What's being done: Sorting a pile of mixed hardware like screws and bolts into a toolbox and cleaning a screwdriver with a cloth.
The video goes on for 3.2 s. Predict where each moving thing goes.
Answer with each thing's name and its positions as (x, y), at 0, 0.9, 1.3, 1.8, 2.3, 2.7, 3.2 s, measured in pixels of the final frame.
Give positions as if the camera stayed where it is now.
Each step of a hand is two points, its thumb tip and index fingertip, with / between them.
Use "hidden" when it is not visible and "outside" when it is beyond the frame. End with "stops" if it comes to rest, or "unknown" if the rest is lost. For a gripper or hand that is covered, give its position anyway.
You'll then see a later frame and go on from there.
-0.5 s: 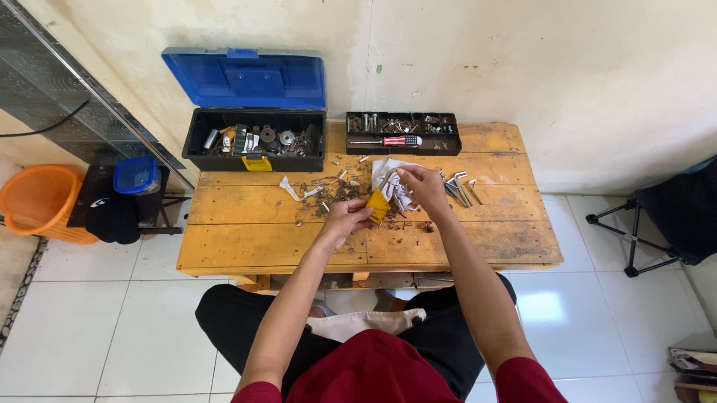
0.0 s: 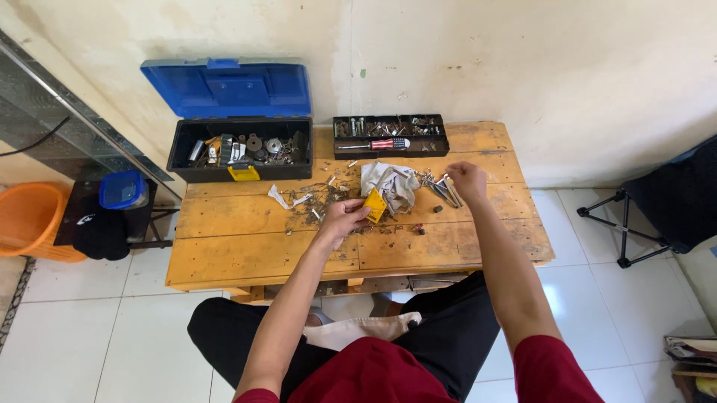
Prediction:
yellow hex key holder: (374, 205) (381, 201) (386, 201) (386, 203) (379, 206) (365, 210) (355, 212)
silver hex key: (441, 181) (444, 183) (441, 187) (453, 200) stops
long silver hex key: (453, 194) (453, 194) (453, 194) (457, 193) (461, 205) (413, 200) (387, 192)
left hand: (372, 208)/(369, 199) (380, 203)/(376, 196) (383, 203)/(379, 198) (384, 205)/(380, 199) (376, 206)/(372, 200) (362, 211)/(358, 204) (352, 219)/(348, 207)
right hand: (445, 171)/(447, 167) (448, 178)/(444, 175) (451, 181)/(447, 180) (468, 182)/(464, 177) (475, 188)/(475, 190) (434, 197)/(428, 193) (410, 194)/(402, 186)

